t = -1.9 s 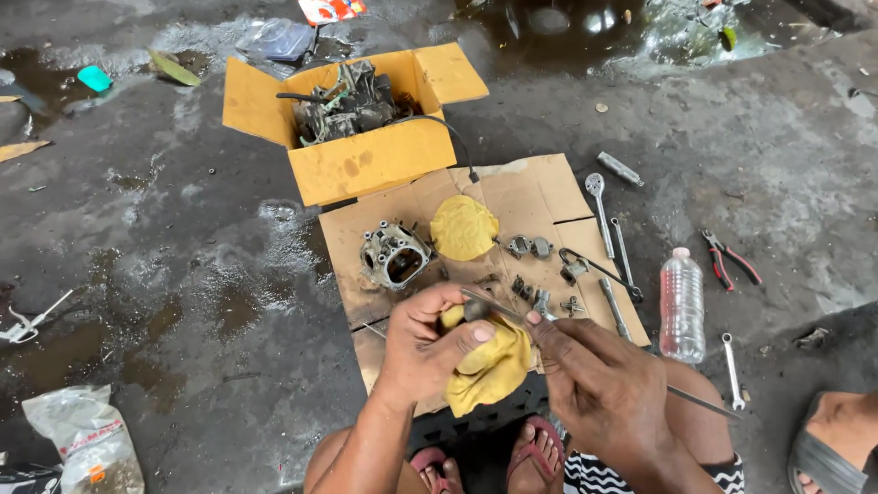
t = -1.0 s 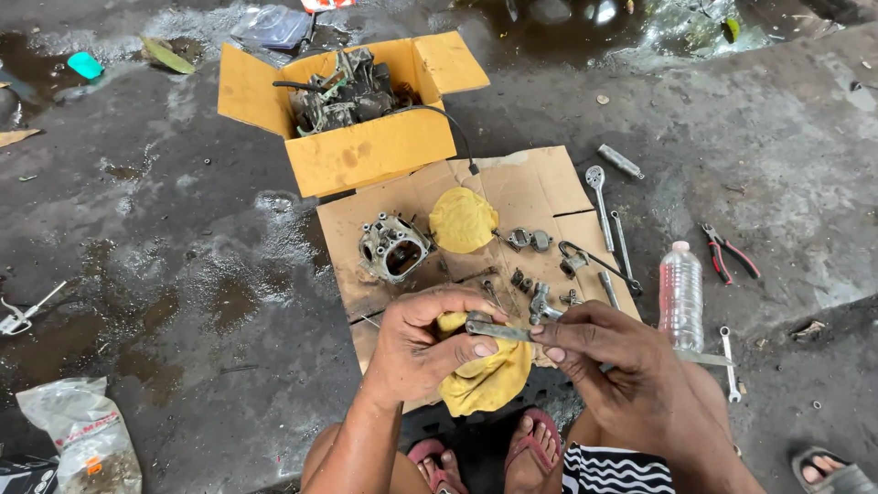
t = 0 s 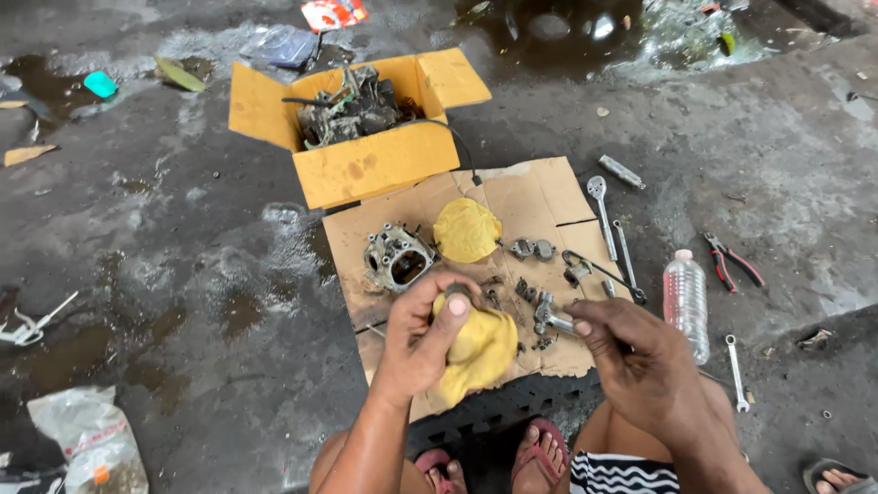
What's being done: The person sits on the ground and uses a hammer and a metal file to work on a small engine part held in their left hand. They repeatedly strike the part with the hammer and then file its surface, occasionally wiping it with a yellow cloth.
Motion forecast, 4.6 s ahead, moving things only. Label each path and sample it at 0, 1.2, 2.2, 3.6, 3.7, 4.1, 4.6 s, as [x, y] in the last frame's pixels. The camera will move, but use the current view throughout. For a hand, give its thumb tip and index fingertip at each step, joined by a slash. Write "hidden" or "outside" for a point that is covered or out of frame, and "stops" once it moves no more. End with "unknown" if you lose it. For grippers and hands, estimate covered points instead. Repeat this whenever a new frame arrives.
small engine valve: [457, 294] [467, 318] [457, 313] [481, 324] [470, 327] [472, 301] [491, 322]
yellow wiping cloth: [477, 351] [486, 380] [492, 353] [503, 375] [498, 364] [510, 335] [520, 352]
long flat metal file blade: [624, 343] [556, 343] [589, 365] [569, 342] [608, 326] [612, 348] [649, 360]
left hand: [468, 309]/[478, 300] [497, 319]/[485, 328] [475, 310]/[474, 308] [497, 339]/[500, 320] [489, 321]/[498, 320] [488, 317]/[497, 280] [508, 335]/[519, 311]
right hand: [574, 331]/[562, 308] [493, 334]/[504, 343] [516, 352]/[521, 341] [514, 344]/[526, 341] [551, 313]/[551, 318] [560, 332]/[542, 310] [574, 356]/[542, 333]

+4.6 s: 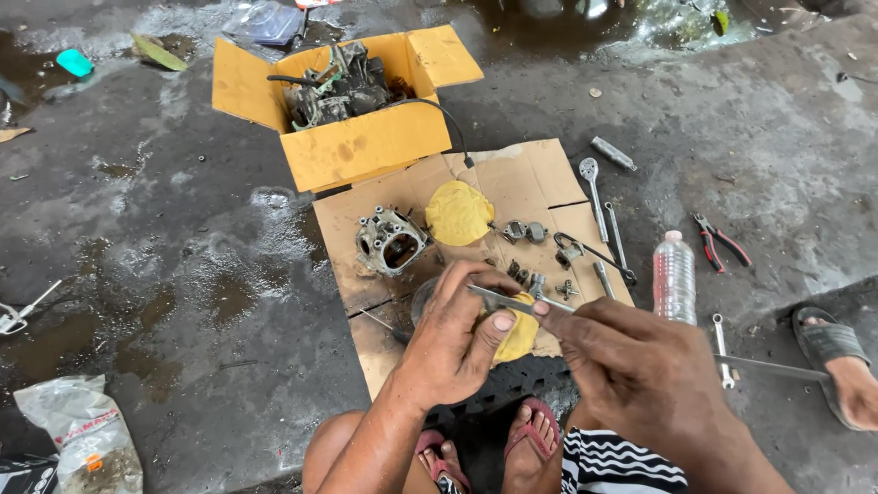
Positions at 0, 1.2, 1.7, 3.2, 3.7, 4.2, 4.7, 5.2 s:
small engine valve: [487, 303] [477, 294] [473, 298] [467, 306] [420, 260] [388, 229] [348, 233] [337, 253]
yellow wiping cloth: [516, 333] [501, 341] [496, 358] [472, 375] [414, 359] [421, 279] [393, 265] [378, 290]
long flat metal file blade: [645, 339] [649, 242] [644, 258] [639, 272] [583, 322] [536, 325] [552, 345] [531, 370]
left hand: [504, 316]/[515, 292] [486, 318]/[487, 278] [488, 314]/[485, 291] [485, 322]/[484, 318] [436, 310]/[430, 291] [402, 226]/[400, 229] [363, 229]/[373, 228] [358, 232]/[364, 245]
right hand: [570, 337]/[538, 314] [480, 312]/[516, 276] [476, 317]/[506, 280] [461, 328]/[503, 289] [501, 301]/[493, 289] [483, 315]/[475, 304] [492, 334]/[479, 324] [419, 365]/[420, 339]

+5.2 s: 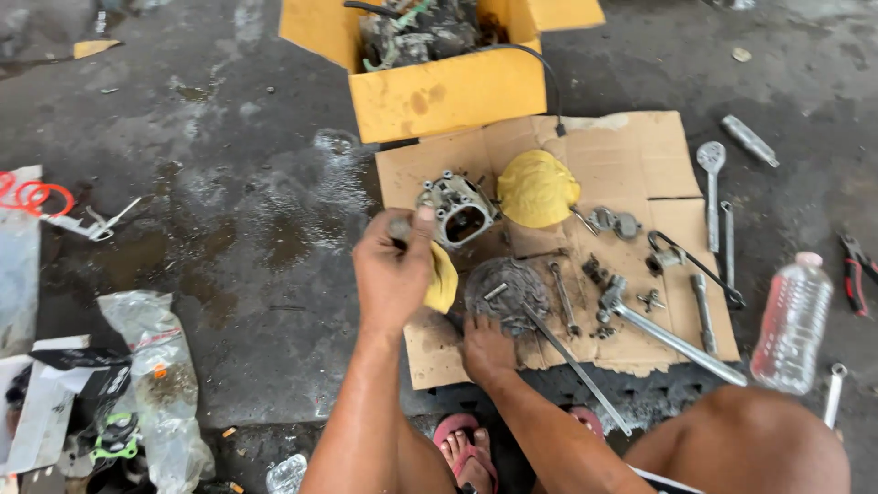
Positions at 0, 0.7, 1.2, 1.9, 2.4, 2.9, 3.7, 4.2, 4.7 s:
small engine valve: [399, 229] [543, 308] [572, 365] [574, 388] [583, 378] [571, 331] [484, 246] [460, 263] [467, 296]
yellow wiping cloth: [439, 279] [501, 369] [601, 414] [598, 426] [596, 419] [542, 400] [517, 288] [491, 310] [496, 319]
black-handled screwdriver: [451, 324] [768, 345] outside hidden outside outside [531, 322] [528, 337] [528, 337]
tarnished metal wrench: [564, 298] [564, 298] [564, 298] [564, 298] [564, 298] [564, 298] [564, 298] [561, 301] [572, 376]
left hand: [426, 208]/[430, 223] [557, 303]/[584, 265] [625, 358]/[610, 353] [604, 394]/[599, 368] [607, 372]/[590, 362] [573, 342]/[580, 331] [491, 237]/[509, 232] [474, 231]/[495, 220] [478, 272]/[483, 271]
right hand: [464, 340]/[469, 313] [820, 334]/[820, 314] [715, 414]/[683, 380] outside/[705, 490] [756, 415]/[741, 469] [633, 374]/[625, 366] [533, 353]/[537, 350] [560, 330]/[576, 317] [642, 417]/[630, 371]

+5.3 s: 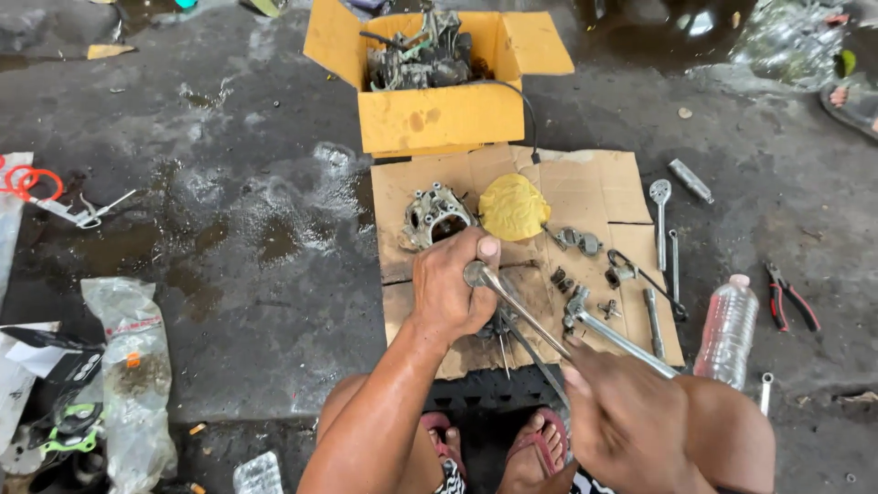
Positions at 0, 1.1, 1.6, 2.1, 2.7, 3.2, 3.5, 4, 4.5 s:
small engine valve: [475, 273] [489, 288] [493, 286] [500, 283] [487, 213] [474, 190] [455, 175] [449, 192] [456, 228]
yellow wiping cloth: hidden [497, 325] [501, 325] [501, 303] [501, 282] [495, 245] [481, 227] [479, 259] [477, 295]
tarnished metal wrench: [535, 325] [548, 329] [550, 331] [571, 330] [564, 243] [532, 182] [503, 179] [511, 227] [506, 249]
left hand: [492, 254]/[487, 265] [516, 276]/[504, 287] [521, 272]/[519, 275] [517, 280]/[511, 278] [509, 211]/[500, 216] [486, 191]/[487, 190] [468, 178]/[469, 174] [446, 206]/[448, 190] [470, 241]/[470, 232]
right hand: [584, 378]/[571, 355] [599, 377]/[590, 367] [586, 381]/[575, 350] [613, 389]/[606, 393] [568, 288]/[568, 259] [524, 179]/[507, 168] [502, 207]/[492, 198] [549, 255]/[530, 226] [541, 279]/[528, 261]

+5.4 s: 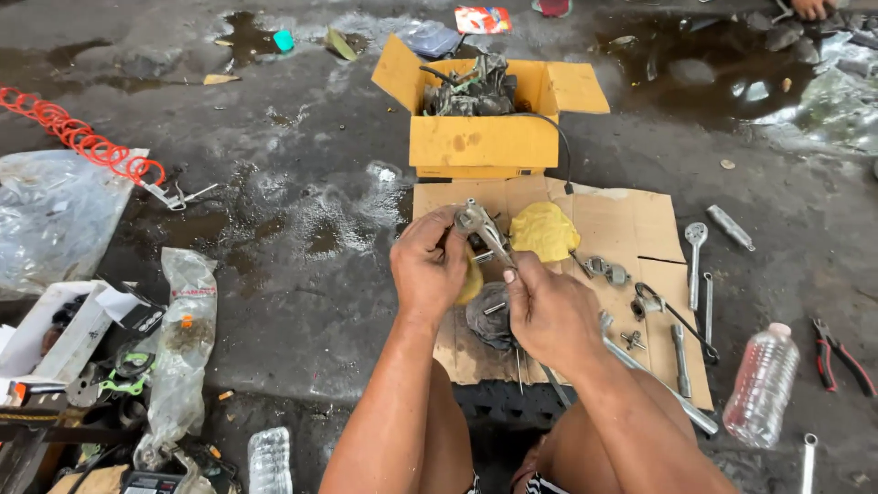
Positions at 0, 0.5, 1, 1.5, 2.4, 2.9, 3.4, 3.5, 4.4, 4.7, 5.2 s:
yellow wiping cloth: [469, 280] [471, 272] [479, 278] [477, 277] [475, 276] [478, 278] [472, 283] [474, 280] [473, 283] [480, 295] [473, 288]
tarnished metal wrench: [495, 242] [557, 241] [571, 239] [518, 247] [565, 266] [581, 261] [538, 242] [554, 261] [586, 216] [539, 287] [505, 339]
left hand: [458, 220]/[461, 211] [459, 228]/[458, 236] [456, 233]/[458, 241] [459, 230]/[460, 238] [463, 232]/[457, 241] [462, 232]/[458, 238] [462, 237]/[457, 244] [466, 229]/[463, 239] [461, 227]/[464, 224] [474, 233]/[485, 229] [476, 234]/[481, 223]
right hand: [523, 271]/[514, 266] [540, 280]/[542, 275] [548, 280]/[537, 270] [533, 283]/[525, 281] [543, 284]/[533, 277] [534, 283]/[529, 279] [540, 279]/[530, 278] [544, 286]/[532, 286] [569, 249]/[572, 263] [533, 296]/[541, 304] [527, 345]/[536, 333]

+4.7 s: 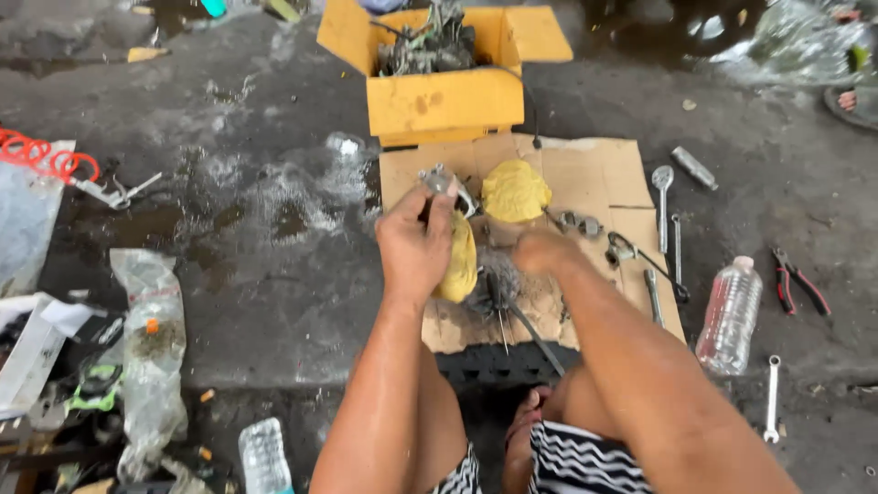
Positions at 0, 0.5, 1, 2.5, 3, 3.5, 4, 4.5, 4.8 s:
small engine valve: [438, 181] [441, 190] [435, 183] [490, 217] [484, 213] [489, 213] [491, 210] [452, 172] [425, 93]
yellow wiping cloth: [460, 258] [451, 252] [447, 247] [464, 289] [386, 243] [393, 244] [431, 248] [465, 252] [452, 180]
long flat metal file blade: [539, 342] hidden hidden [623, 232] [611, 242] [623, 245] [615, 237] [559, 227] [553, 218]
tarnished metal wrench: [519, 243] [489, 299] [484, 287] stops
left hand: [448, 193]/[458, 188] [449, 194]/[454, 182] [443, 192]/[448, 182] [478, 230]/[486, 209] [474, 225]/[483, 209] [473, 226]/[487, 207] [483, 224]/[489, 207] [459, 180]/[461, 170] [422, 96]/[442, 110]
right hand: [513, 253]/[521, 260] [510, 302]/[519, 289] [516, 265]/[522, 252] [480, 233]/[504, 205] [474, 235]/[507, 217] [482, 226]/[508, 217] [485, 221]/[510, 219] [491, 184]/[500, 166] [470, 180]/[466, 160]

